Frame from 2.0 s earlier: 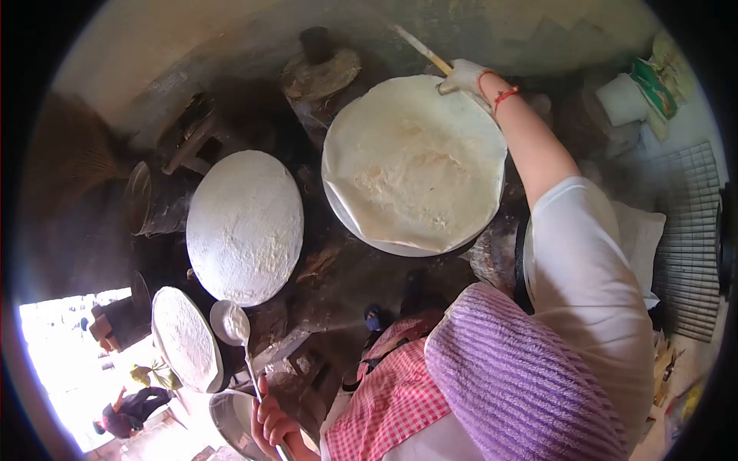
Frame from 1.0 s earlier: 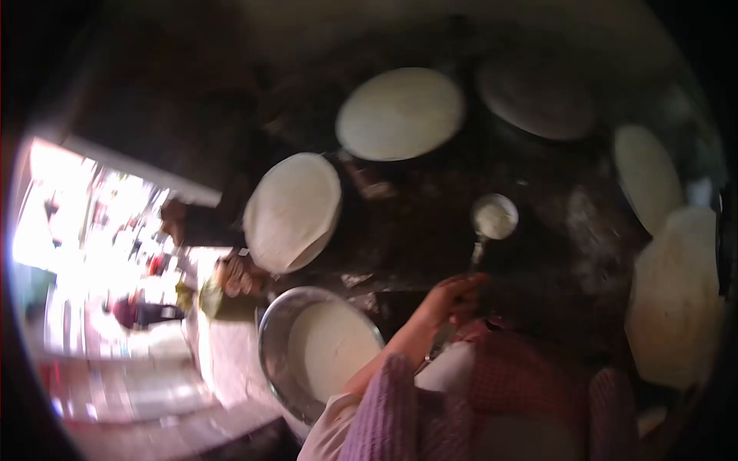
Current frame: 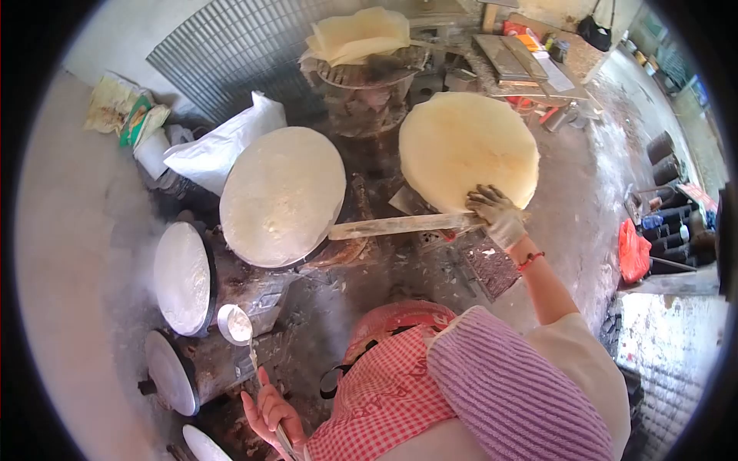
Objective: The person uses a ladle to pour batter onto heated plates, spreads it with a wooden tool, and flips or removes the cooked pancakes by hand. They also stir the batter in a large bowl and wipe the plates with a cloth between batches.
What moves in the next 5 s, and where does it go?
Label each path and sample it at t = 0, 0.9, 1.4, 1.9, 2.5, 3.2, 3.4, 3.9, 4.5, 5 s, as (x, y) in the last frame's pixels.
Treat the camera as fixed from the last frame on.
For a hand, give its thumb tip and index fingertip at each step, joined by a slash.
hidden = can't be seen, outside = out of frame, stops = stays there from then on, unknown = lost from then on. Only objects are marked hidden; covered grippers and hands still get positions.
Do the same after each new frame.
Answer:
metal ladle: (251, 355) outside outside outside outside outside outside outside outside outside
long wooden spreader stick: (404, 225) outside outside outside outside (225, 346) (246, 281) (347, 353) (310, 367) outside
large thin pancake: (468, 150) hidden hidden hidden hidden (362, 396) (362, 396) hidden hidden hidden
large thin pancake: outside outside outside outside outside (294, 345) (341, 271) (431, 274) (431, 274) hidden
left hand: (240, 395)/(263, 369) outside outside outside outside outside outside outside outside outside
right hand: (473, 224)/(467, 204) outside outside outside outside (261, 369)/(256, 349) (292, 310)/(282, 288) (423, 374)/(412, 362) (352, 388)/(346, 377) outside

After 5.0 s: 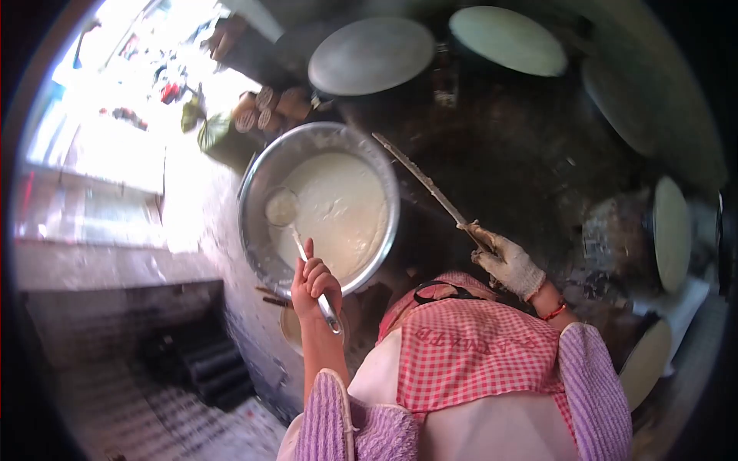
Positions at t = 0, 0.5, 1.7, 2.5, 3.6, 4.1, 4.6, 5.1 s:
metal ladle: (297, 242) (320, 235) (229, 188) (352, 11) (254, 158) (289, 243) (263, 99) (283, 102)
long wooden spreader stick: (436, 192) (337, 218) (298, 144) (444, 14) (435, 31) (402, 43) (391, 33) (384, 30)
left hand: (299, 259)/(311, 240) (326, 257)/(331, 262) (234, 221)/(243, 194) (350, 18)/(368, 9) (276, 168)/(284, 158) (295, 250)/(303, 237) (321, 162)/(318, 157) (315, 117)/(301, 122)
right hand: (478, 257)/(475, 229) (370, 217)/(372, 217) (366, 123)/(343, 144) (492, 63)/(484, 48) (455, 60)/(453, 57) (425, 65)/(426, 61) (428, 48)/(425, 51) (424, 38)/(417, 38)

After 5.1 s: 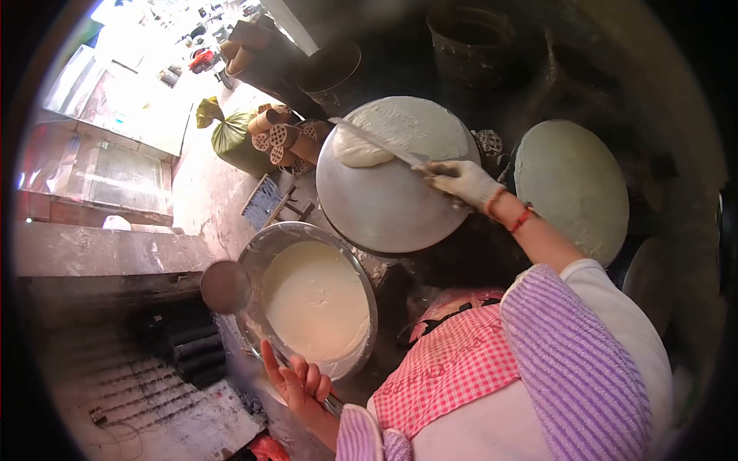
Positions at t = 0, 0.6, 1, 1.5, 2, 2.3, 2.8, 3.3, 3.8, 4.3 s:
metal ladle: (254, 328) (249, 371) (258, 367) (261, 340) (322, 251) (365, 284) (280, 321) (272, 355) (289, 349) (296, 348)
long wooden spreader stick: (392, 150) (421, 132) (410, 127) (377, 144) (377, 182) (425, 231) (355, 235) (432, 235) (476, 218) (475, 196)
left hand: (277, 375)/(270, 349) (271, 388)/(270, 369) (278, 387)/(278, 368) (279, 360)/(282, 342) (345, 298)/(326, 280) (378, 334)/(362, 309) (312, 359)/(307, 338) (288, 370)/(289, 358) (304, 365)/(304, 350) (318, 369)/(319, 357)
right hand: (435, 179)/(431, 168) (444, 173)/(441, 158) (458, 149)/(441, 136) (435, 153)/(420, 141) (449, 186)/(437, 175) (489, 269)/(482, 250) (378, 270)/(377, 270) (458, 270)/(455, 277) (489, 245)/(488, 258) (484, 237)/(484, 222)

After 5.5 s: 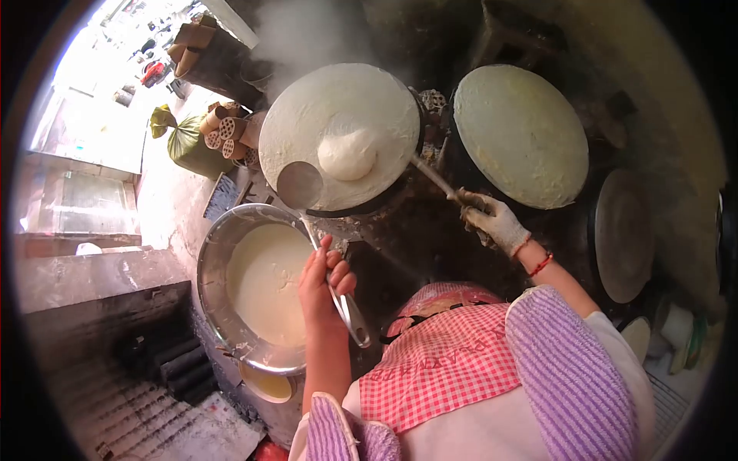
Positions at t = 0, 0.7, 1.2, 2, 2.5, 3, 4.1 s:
metal ladle: (312, 234) (230, 248) (272, 258) (645, 255) (623, 163) (548, 101) (553, 107)
long wooden spreader stick: (436, 179) (373, 196) (482, 233) (629, 292) (635, 240) (634, 217) (633, 206)
left hand: (318, 249)/(328, 237) (232, 284)/(248, 257) (259, 295)/(285, 281) (644, 257)/(637, 262) (622, 179)/(619, 179) (539, 119)/(539, 119) (553, 146)/(550, 135)
right hand: (462, 210)/(454, 197) (399, 224)/(395, 210) (481, 301)/(489, 282) (599, 328)/(605, 321) (613, 263)/(616, 259) (615, 245)/(614, 245) (624, 236)/(619, 232)

